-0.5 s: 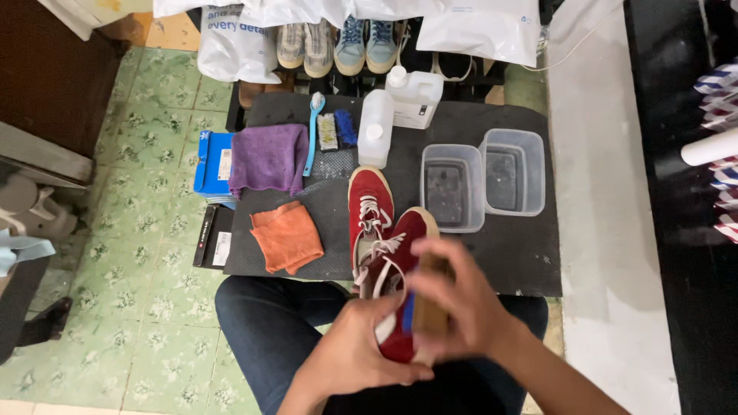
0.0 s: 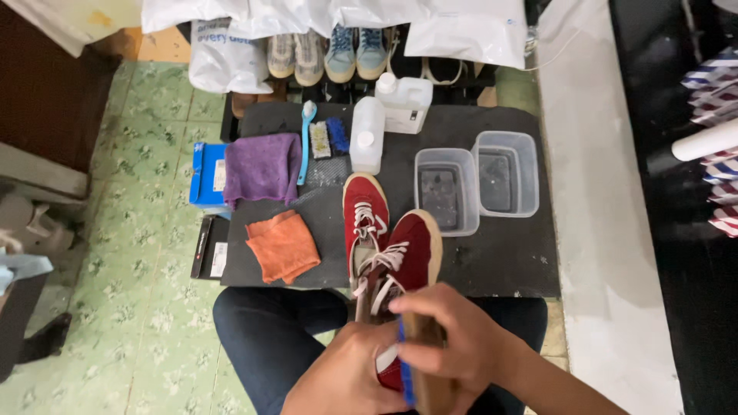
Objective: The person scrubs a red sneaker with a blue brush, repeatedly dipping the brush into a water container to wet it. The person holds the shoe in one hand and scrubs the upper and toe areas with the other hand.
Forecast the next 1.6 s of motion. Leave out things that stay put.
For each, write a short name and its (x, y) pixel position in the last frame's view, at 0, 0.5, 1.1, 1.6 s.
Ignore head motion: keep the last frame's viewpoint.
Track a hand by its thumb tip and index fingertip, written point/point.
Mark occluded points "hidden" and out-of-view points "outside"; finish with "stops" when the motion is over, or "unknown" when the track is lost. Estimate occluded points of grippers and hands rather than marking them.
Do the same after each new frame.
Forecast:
red sneaker with white laces: (401, 282) (398, 300) (393, 293) (397, 302)
wooden brush with blue bristles: (423, 360) (433, 283) (432, 295) (433, 358)
left hand: (427, 402)/(431, 343) (430, 398)/(422, 339) (422, 399)/(412, 328) outside/(433, 350)
right hand: (421, 358)/(405, 301) (425, 351)/(414, 294) (418, 360)/(416, 301) outside/(421, 337)

